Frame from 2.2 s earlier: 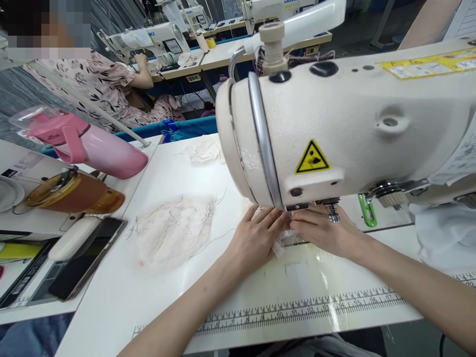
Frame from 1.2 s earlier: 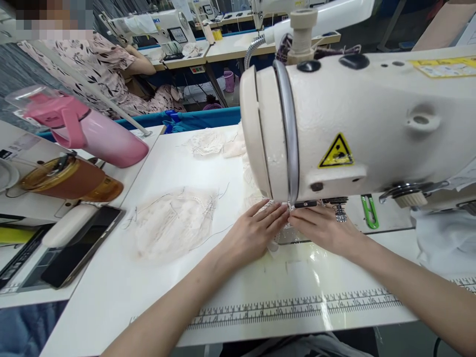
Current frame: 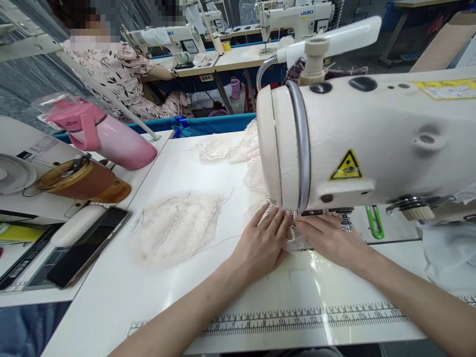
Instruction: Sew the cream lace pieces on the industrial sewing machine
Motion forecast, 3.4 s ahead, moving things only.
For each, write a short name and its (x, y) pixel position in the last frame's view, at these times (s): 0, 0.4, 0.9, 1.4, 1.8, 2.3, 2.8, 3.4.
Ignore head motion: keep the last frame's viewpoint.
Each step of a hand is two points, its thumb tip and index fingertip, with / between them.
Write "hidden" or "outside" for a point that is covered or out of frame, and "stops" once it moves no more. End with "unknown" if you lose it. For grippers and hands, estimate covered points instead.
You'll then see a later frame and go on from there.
cream lace piece: (281, 222) (282, 221) (282, 221) (280, 217) (273, 219) (272, 218) stops
left hand: (288, 241)/(290, 219) (288, 240)/(292, 219) (289, 235)/(294, 219) (278, 229)/(286, 228) (284, 240)/(278, 247) (284, 243)/(277, 254) (279, 243)/(291, 222) (284, 242)/(292, 220)
right hand: (311, 227)/(300, 227) (314, 222)/(305, 221) (313, 218)/(305, 217) (310, 225)/(296, 224) (303, 238)/(296, 240) (300, 245)/(296, 255) (298, 248)/(291, 251) (304, 241)/(297, 248)

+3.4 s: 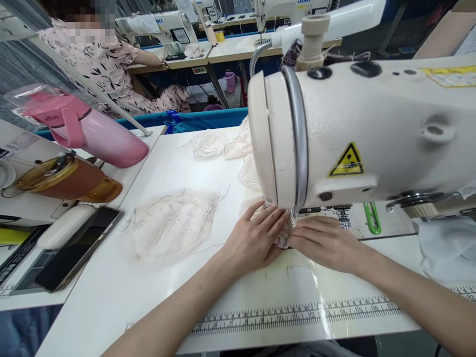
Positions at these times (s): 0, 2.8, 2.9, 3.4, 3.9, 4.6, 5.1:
cream lace piece: (269, 212) (256, 201) (255, 202) (257, 202) (256, 199) stops
left hand: (282, 239)/(289, 217) (284, 230)/(292, 215) (284, 231)/(292, 215) (283, 228)/(288, 215) (283, 227)/(289, 214) (283, 226)/(286, 209) (244, 218)/(249, 213)
right hand: (302, 238)/(294, 245) (313, 220)/(293, 216) (320, 218)/(293, 214) (302, 221)/(294, 213) (298, 226)/(290, 215) (300, 222)/(295, 211) (311, 223)/(307, 213)

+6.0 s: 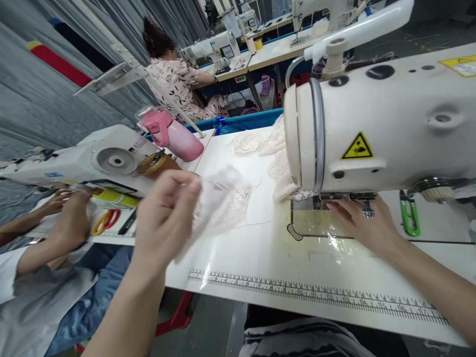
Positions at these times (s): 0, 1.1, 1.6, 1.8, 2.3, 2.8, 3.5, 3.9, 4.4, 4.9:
cream lace piece: (210, 203) (305, 239) (305, 237) (304, 237) (304, 235) (297, 221) (300, 212) (299, 209) stops
left hand: (198, 180)/(196, 186) (320, 233)/(324, 212) (319, 230)/(321, 207) (319, 230)/(320, 207) (320, 228)/(320, 204) (304, 273)/(307, 267) (314, 228)/(315, 237) (311, 230)/(316, 233) (312, 234)/(318, 227) (314, 230)/(324, 222)

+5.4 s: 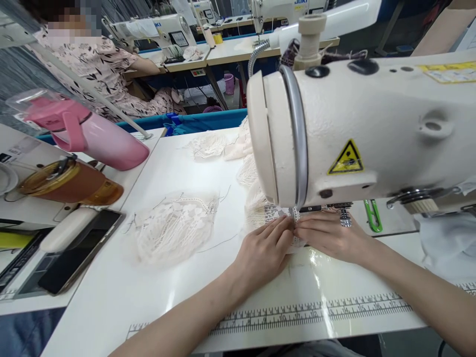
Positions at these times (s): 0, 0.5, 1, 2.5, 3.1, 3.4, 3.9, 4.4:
cream lace piece: (271, 213) (268, 211) (267, 210) (262, 204) stops
left hand: (286, 242)/(293, 238) (274, 233)/(285, 229) (282, 232)/(291, 216) (276, 230)/(287, 226) (281, 231)/(289, 218) (284, 231)/(290, 216) (285, 232)/(292, 215) (291, 235)/(297, 218)
right hand: (308, 231)/(297, 235) (302, 230)/(290, 233) (305, 222)/(296, 224) (304, 225)/(289, 223) (304, 227)/(295, 230) (305, 224)/(295, 226) (311, 219)/(301, 218) (311, 217)/(296, 219)

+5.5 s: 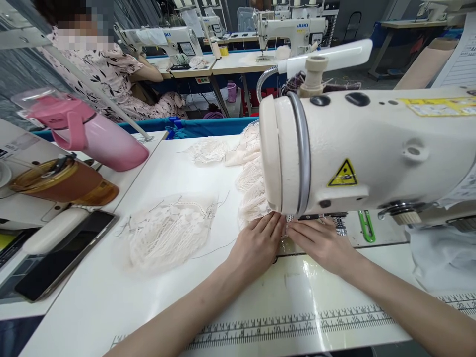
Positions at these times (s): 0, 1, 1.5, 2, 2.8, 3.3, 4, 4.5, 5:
cream lace piece: (258, 206) (256, 206) (256, 207) (255, 206) (252, 202) (243, 190) stops
cream lace piece: (170, 234) (170, 234) (170, 234) (170, 234) (170, 234) (167, 235) (288, 258) (287, 265) (286, 264)
left hand: (275, 234)/(283, 222) (281, 236)/(288, 219) (280, 238)/(291, 224) (281, 233)/(286, 220) (281, 231)/(286, 217) (196, 232)/(196, 226) (315, 307)/(310, 292) (267, 199)/(265, 207) (291, 248)/(296, 226)
right hand: (302, 232)/(289, 231) (323, 224)/(297, 216) (301, 231)/(296, 220) (294, 235)/(290, 219) (303, 226)/(295, 218) (310, 231)/(297, 225) (314, 223)/(299, 217) (318, 228)/(299, 232) (311, 229)/(294, 227)

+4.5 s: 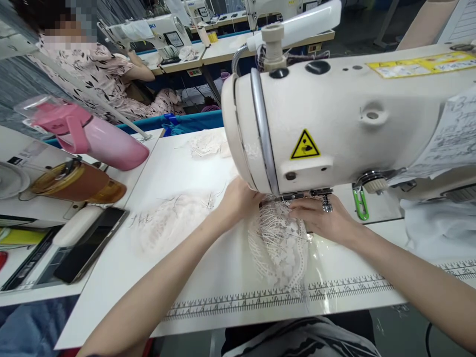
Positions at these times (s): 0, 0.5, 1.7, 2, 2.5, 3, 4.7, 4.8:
cream lace piece: (279, 244) (278, 243) (272, 231) (275, 225) (269, 214) (274, 212) (276, 216) (276, 216)
left hand: (261, 185)/(259, 193) (284, 229)/(290, 209) (274, 219)/(283, 206) (275, 231)/(282, 212) (253, 240)/(258, 233) (263, 218)/(276, 222) (275, 225)/(287, 205) (276, 224)/(287, 205)

